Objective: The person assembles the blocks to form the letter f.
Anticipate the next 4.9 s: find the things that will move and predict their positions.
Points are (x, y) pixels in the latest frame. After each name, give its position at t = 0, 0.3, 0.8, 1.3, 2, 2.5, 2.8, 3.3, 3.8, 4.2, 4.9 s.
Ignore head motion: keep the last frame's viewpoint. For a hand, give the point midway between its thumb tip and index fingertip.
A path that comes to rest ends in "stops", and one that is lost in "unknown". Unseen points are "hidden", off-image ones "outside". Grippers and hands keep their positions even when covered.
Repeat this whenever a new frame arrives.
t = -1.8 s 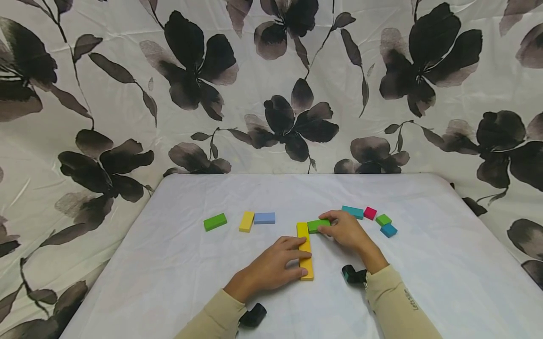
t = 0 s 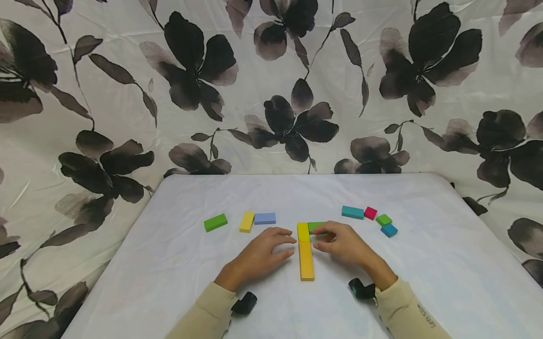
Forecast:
left hand: (287, 246) (275, 237) (259, 221) (262, 212) (265, 216) (264, 218) (263, 218) (262, 214) (262, 213) (263, 213) (268, 217)
right hand: (304, 238) (300, 244) (297, 250) stops

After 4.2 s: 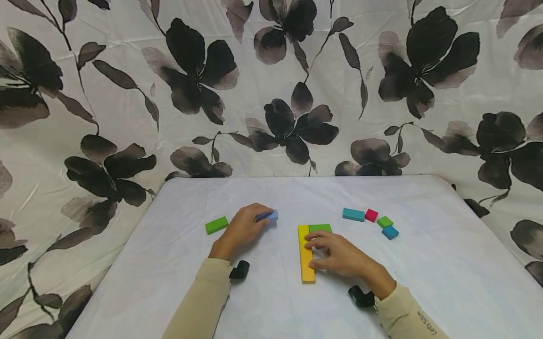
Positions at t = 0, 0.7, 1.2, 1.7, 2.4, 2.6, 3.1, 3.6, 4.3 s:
light blue rectangular block: (267, 217) (271, 219) (280, 226) (286, 230) stops
left hand: (264, 215) (269, 219) (277, 225) (281, 229) (284, 230) (284, 231) (285, 231) (276, 224) (249, 213)

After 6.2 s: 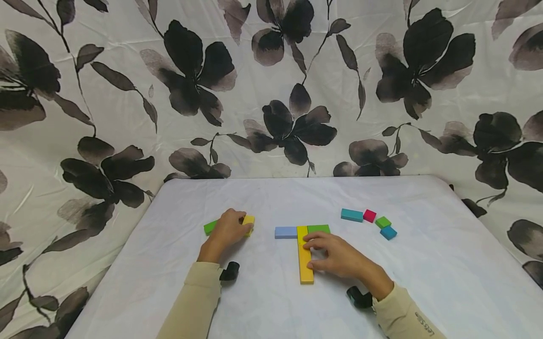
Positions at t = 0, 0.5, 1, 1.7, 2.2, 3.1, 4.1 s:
short yellow block: (249, 223) (249, 223) (250, 224) (255, 222) (271, 218) (285, 212) (298, 213)
left hand: (242, 218) (243, 218) (245, 218) (250, 215) (265, 211) (279, 205) (291, 207)

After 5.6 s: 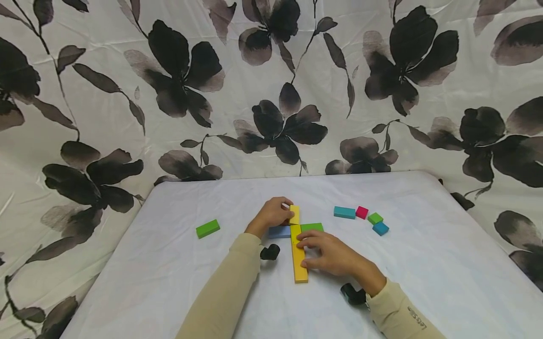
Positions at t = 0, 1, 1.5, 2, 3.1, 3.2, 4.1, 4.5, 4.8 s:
left hand: (286, 209) (284, 211) (284, 211) (284, 211) (270, 211) (269, 211) (245, 208) (231, 204) (211, 203)

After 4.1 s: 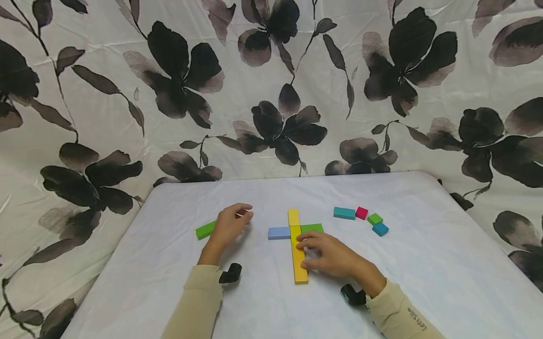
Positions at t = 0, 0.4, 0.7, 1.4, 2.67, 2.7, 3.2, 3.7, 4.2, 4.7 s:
green rectangular block: (205, 230) (205, 230) (205, 230) (205, 230) (207, 228) (207, 228) (208, 226) (219, 220) (233, 220) (251, 213)
left hand: (245, 209) (231, 205) (210, 204) (196, 211) (206, 226) (205, 226) (206, 223) (216, 216) (233, 212) (250, 205)

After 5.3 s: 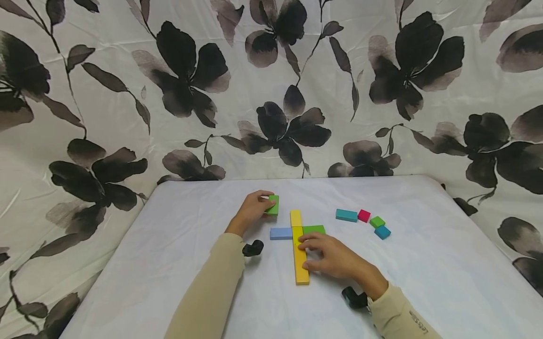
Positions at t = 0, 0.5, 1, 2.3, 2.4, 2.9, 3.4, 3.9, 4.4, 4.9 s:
green rectangular block: (272, 204) (284, 199) (288, 200) (293, 201) stops
left hand: (267, 198) (274, 194) (279, 194) (283, 195) stops

